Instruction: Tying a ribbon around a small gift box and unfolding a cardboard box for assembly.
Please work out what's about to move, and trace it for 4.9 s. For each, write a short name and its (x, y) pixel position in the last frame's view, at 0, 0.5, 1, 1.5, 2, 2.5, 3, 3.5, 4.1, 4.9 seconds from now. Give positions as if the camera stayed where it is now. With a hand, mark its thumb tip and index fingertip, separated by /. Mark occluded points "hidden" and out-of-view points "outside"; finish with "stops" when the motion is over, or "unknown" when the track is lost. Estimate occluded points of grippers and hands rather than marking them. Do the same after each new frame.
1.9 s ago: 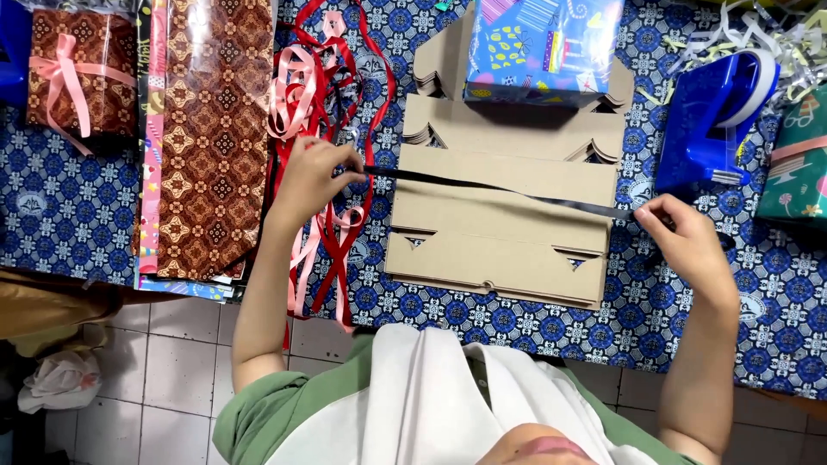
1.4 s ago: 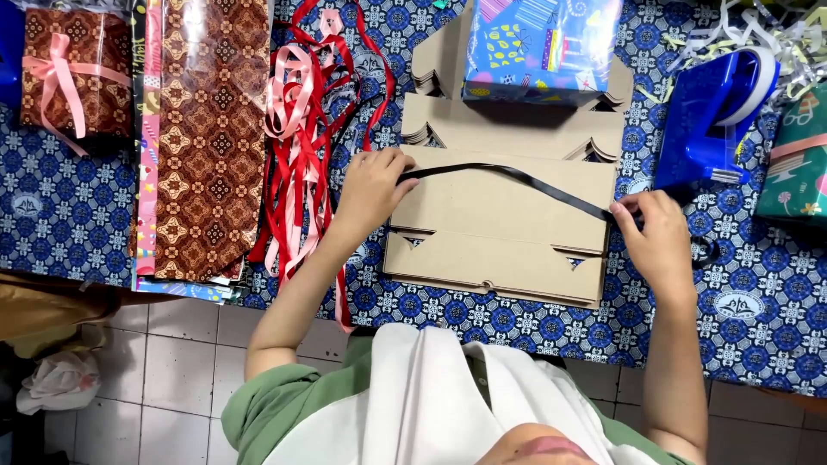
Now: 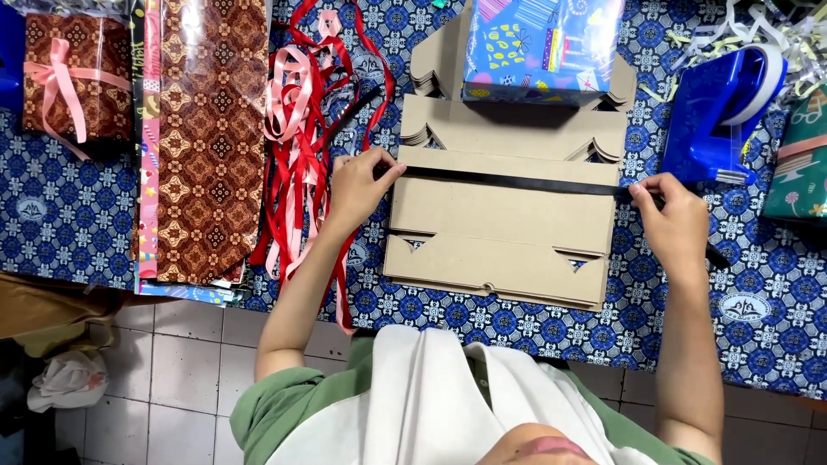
black satin ribbon: (512, 182) (508, 182) (508, 192) (507, 183) (512, 182) (509, 179) (571, 186) (451, 176) (451, 177) (588, 196)
blue birthday-patterned gift box: (541, 46) (541, 46) (541, 46) (541, 46) (541, 46) (539, 45) (500, 145) (513, 177) (522, 190) (522, 190)
left hand: (405, 164)/(394, 171) (383, 165)/(380, 165) (371, 167)/(375, 173) (368, 179)/(384, 174) (442, 201)/(447, 175) (435, 199)/(443, 181) (435, 205)/(437, 179) (432, 196)/(439, 181) (436, 181)/(438, 159) (457, 200)/(449, 199)
right hand: (637, 185)/(638, 191) (637, 191)/(637, 187) (643, 196)/(639, 204) (655, 200)/(634, 198) (579, 174)/(573, 160) (606, 55)/(630, 27) (559, 101)/(566, 61) (556, 122)/(555, 82) (587, 157)/(583, 156) (596, 208)/(602, 214)

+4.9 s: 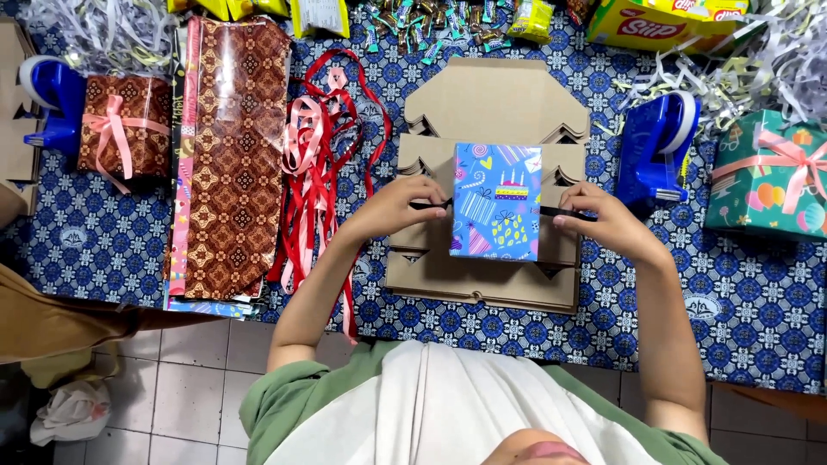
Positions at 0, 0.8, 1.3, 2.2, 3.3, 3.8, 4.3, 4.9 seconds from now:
black satin ribbon: (548, 211) (512, 178) (549, 133) (574, 135) (533, 137) (538, 145) (522, 158) (525, 157)
left hand: (444, 216)/(437, 216) (485, 184)/(525, 185) (528, 157)/(552, 148) (533, 153)/(560, 147) (560, 139)/(572, 92) (498, 135)/(493, 104) (521, 166)/(518, 161) (528, 165)/(520, 144)
right hand: (557, 220)/(563, 225) (557, 189)/(542, 188) (567, 153)/(573, 148) (559, 175)/(583, 158) (543, 160)/(585, 105) (534, 150)/(603, 96) (524, 143)/(558, 111) (536, 145)/(592, 126)

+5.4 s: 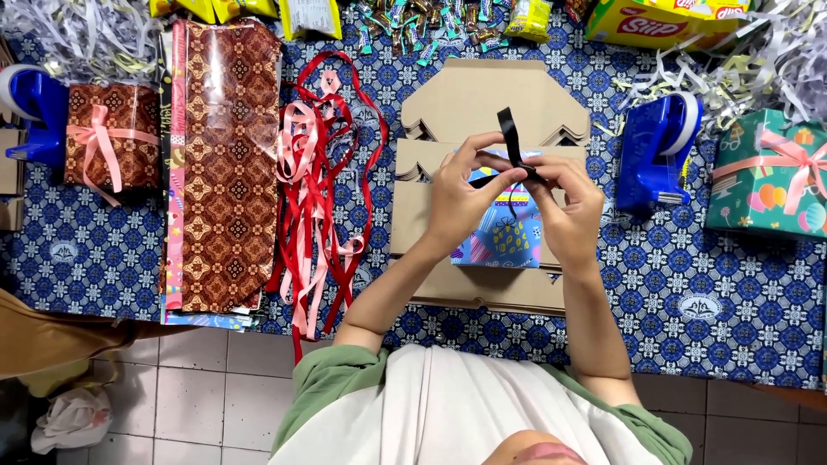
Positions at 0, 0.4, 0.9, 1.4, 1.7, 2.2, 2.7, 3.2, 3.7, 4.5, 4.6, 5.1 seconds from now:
black satin ribbon: (523, 171) (522, 173) (529, 183) (521, 189) (509, 178) (501, 196) (488, 192) (499, 188) (497, 199) (490, 194) stops
blue birthday-patterned gift box: (496, 209) (496, 209) (496, 209) (496, 209) (496, 209) (496, 209) (486, 199) (500, 189) (497, 197) stops
left hand: (524, 172)/(508, 135) (519, 168)/(503, 134) (529, 181)/(518, 149) (522, 181)/(524, 160) (476, 152)/(492, 145) (427, 178)/(440, 174) (395, 173)/(408, 177) (407, 199)/(421, 204) (406, 189)/(417, 197) (410, 179)/(424, 191) (407, 180)/(423, 190) (378, 214)/(407, 225)
right hand: (522, 174)/(524, 174) (517, 190)/(516, 182) (525, 171)/(537, 174) (518, 188)/(516, 200) (544, 196)/(545, 188) (622, 181)/(610, 180) (540, 202)/(533, 200) (566, 200)/(562, 196) (562, 196)/(558, 196) (499, 192)/(521, 187) (513, 195)/(518, 182) (507, 193)/(518, 185)

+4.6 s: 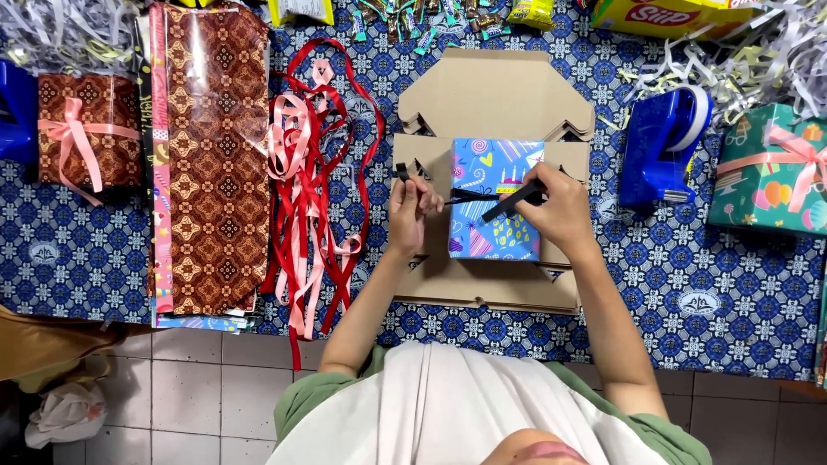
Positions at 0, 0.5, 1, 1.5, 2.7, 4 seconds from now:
black satin ribbon: (494, 198) (492, 198) (492, 198) (493, 200) (510, 196) (510, 196)
left hand: (407, 181)/(423, 191) (379, 223)/(409, 233) (480, 203)/(462, 201) (480, 203)/(466, 199) (508, 200)/(505, 194) (499, 203)/(499, 183)
right hand: (518, 197)/(523, 185) (511, 195)/(522, 188) (509, 195)/(522, 189) (511, 197)/(524, 188) (520, 197)/(525, 187) (590, 269)/(567, 252)

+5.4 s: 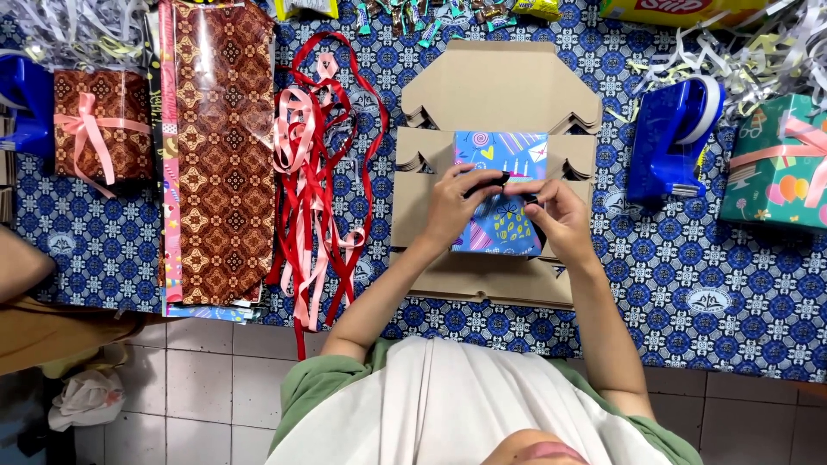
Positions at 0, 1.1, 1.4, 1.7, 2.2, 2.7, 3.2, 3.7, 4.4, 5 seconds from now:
left hand: (496, 190)/(500, 176) (494, 182)/(505, 170) (495, 182)/(504, 164) (496, 180)/(504, 177) (502, 187)/(514, 186) (508, 191)/(512, 183) (501, 180)/(507, 174) (509, 178)/(508, 179) (508, 189)/(510, 190) (506, 205)/(509, 196)
right hand: (521, 205)/(533, 210) (518, 188)/(519, 181) (511, 193)/(516, 187) (506, 196)/(524, 187) (508, 196)/(519, 188) (508, 195)/(520, 190) (512, 192)/(522, 189) stops

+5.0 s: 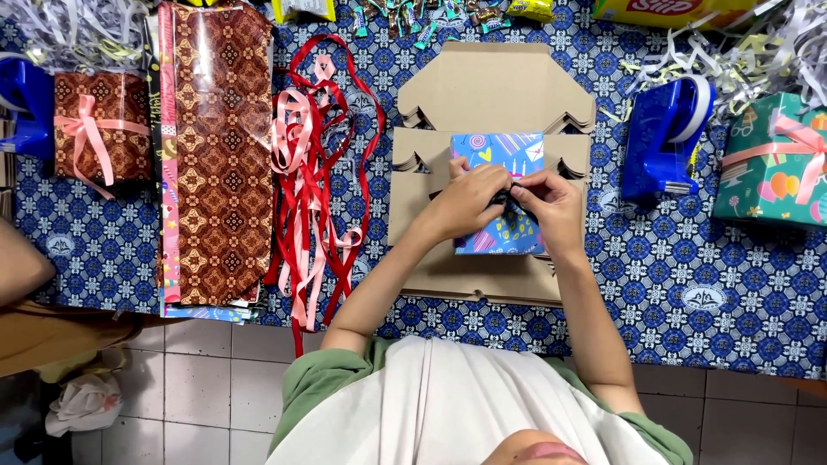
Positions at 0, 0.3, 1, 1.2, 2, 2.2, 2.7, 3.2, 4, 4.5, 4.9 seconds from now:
left hand: (502, 204)/(504, 194) (514, 199)/(507, 192) (485, 174)/(490, 167) (477, 176)/(480, 173) (464, 192)/(468, 194) (459, 191)/(465, 193) (455, 196)/(463, 198) (455, 187)/(454, 189) (438, 176)/(448, 177) (481, 184)/(478, 181) (473, 182)/(475, 181)
right hand: (510, 187)/(517, 182) (515, 187)/(521, 184) (530, 184)/(534, 189) (532, 184)/(535, 189) (517, 198)/(531, 194) (527, 190)/(535, 191) (534, 185)/(537, 185) (542, 182)/(542, 182) (604, 178)/(569, 163) (523, 168)/(524, 164) (524, 168)/(526, 160)

